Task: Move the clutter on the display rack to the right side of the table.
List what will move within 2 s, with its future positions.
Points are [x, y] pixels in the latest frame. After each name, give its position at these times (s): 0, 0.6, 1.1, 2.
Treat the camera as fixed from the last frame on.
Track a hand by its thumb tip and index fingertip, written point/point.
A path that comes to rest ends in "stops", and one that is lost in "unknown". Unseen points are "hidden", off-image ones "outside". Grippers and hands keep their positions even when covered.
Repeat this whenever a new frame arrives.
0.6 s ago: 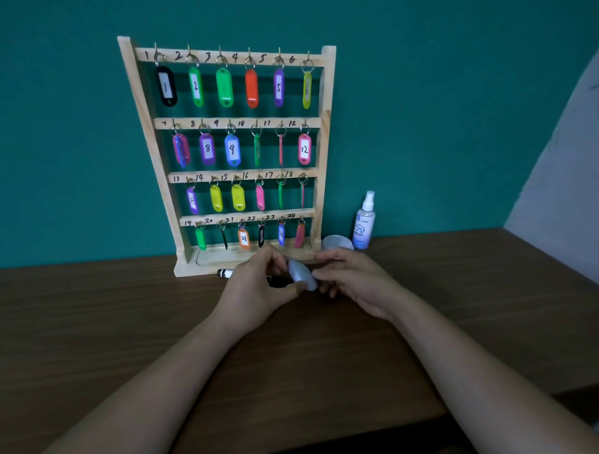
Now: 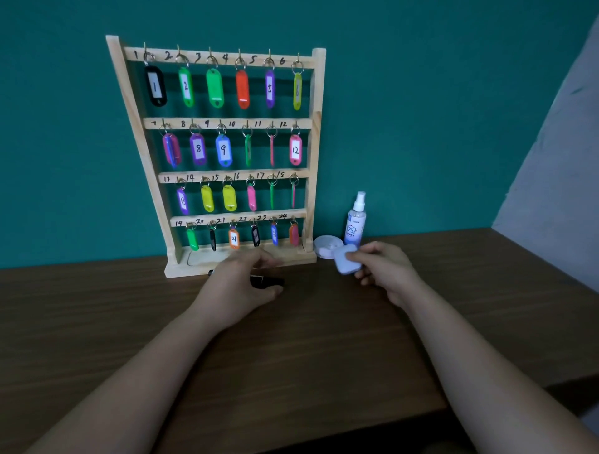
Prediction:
white earbud case: [347, 259] [375, 239] stops
black and white marker pen: [247, 278] [245, 281] [282, 276] [399, 250]
left hand: [280, 291]/[276, 267] [246, 286]/[252, 279] [278, 284]/[277, 270] [293, 292]/[295, 278]
right hand: [349, 256]/[354, 254] [378, 254]/[384, 244] [299, 277]/[296, 265] [414, 263]/[394, 245]

